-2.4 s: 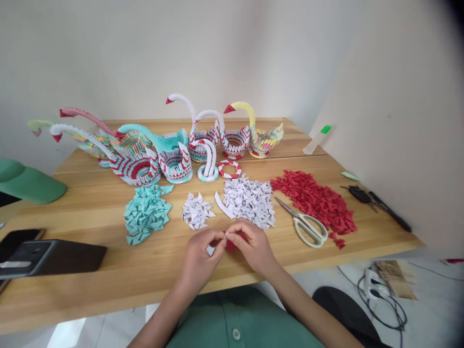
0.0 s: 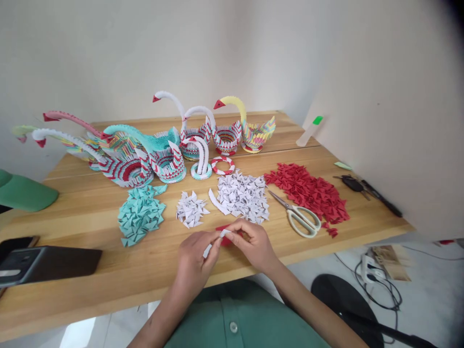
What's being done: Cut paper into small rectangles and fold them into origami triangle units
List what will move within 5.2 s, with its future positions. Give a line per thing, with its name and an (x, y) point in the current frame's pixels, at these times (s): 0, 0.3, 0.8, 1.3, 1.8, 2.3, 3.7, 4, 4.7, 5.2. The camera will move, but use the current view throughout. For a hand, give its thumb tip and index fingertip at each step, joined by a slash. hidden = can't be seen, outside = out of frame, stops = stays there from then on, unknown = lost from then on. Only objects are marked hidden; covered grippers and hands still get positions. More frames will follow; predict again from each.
folded white paper triangle: (224, 233) (225, 235) (226, 243) (225, 228) (214, 215) (201, 208) (200, 210) stops
white-handled scissors: (294, 212) (294, 212) (294, 212) (294, 212) (294, 212) (291, 214) (237, 237) stops
left hand: (219, 239)/(224, 237) (220, 239)/(225, 238) (222, 246)/(228, 248) (224, 225)/(232, 225) (213, 212)/(215, 211) (197, 205)/(202, 205) stops
right hand: (226, 232)/(225, 236) (227, 235)/(225, 240) (229, 241)/(229, 246) (236, 232)/(226, 229) (269, 219)/(260, 216) (294, 217)/(288, 208) (243, 242)/(231, 230) stops

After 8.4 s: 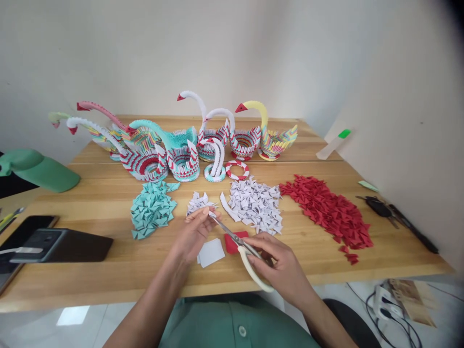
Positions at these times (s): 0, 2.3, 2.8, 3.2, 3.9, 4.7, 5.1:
folded white paper triangle: (212, 214) hidden (215, 243) hidden hidden hidden hidden
white-handled scissors: (244, 246) (308, 228) stops
white paper rectangle: (212, 252) (212, 252) (212, 252) (212, 252) (207, 248) (210, 246) (219, 245)
right hand: (249, 253)/(240, 240) (226, 239)/(225, 248) (222, 243)/(223, 252) unknown

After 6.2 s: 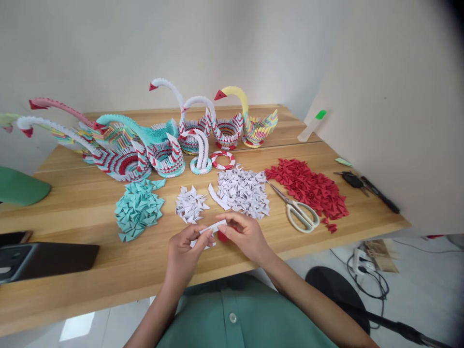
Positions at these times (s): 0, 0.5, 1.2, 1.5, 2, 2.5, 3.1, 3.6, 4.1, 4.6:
white paper rectangle: (215, 228) (214, 227) (214, 226) (214, 226) (214, 225) (218, 225) (216, 227) (216, 226) (210, 228) (218, 238)
left hand: (210, 231)/(211, 235) (217, 229)/(213, 236) (219, 229)/(214, 240) (219, 229)/(215, 239) (218, 228)/(216, 237) (215, 229)/(212, 237) (213, 230)/(212, 236) (212, 231)/(212, 236) (217, 233)/(215, 238) (219, 237)/(214, 247)
right hand: (219, 226)/(214, 219) (221, 224)/(215, 219) (218, 225)/(218, 228) (218, 224)/(226, 237) (219, 224)/(225, 236) (218, 226)/(218, 228) (216, 225)/(216, 232) (214, 227)/(216, 233) (211, 225)/(210, 231) (215, 226)/(221, 233)

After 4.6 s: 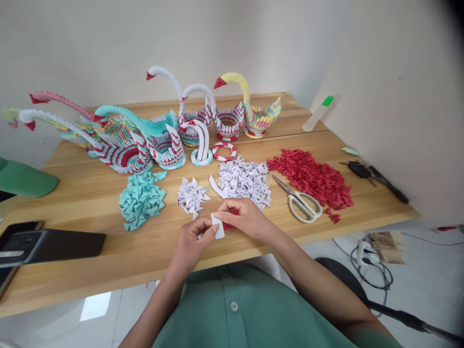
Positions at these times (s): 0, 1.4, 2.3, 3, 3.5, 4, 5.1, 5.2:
white paper rectangle: (218, 226) (218, 224) (221, 227) (213, 212) (210, 215) (216, 224) (221, 228) (220, 229)
left hand: (219, 226)/(214, 235) (218, 220)/(213, 234) (219, 224)/(216, 234) (206, 212)/(204, 228) (209, 212)/(206, 226) (218, 220)/(219, 224) (222, 225)/(221, 234) (220, 222)/(221, 229)

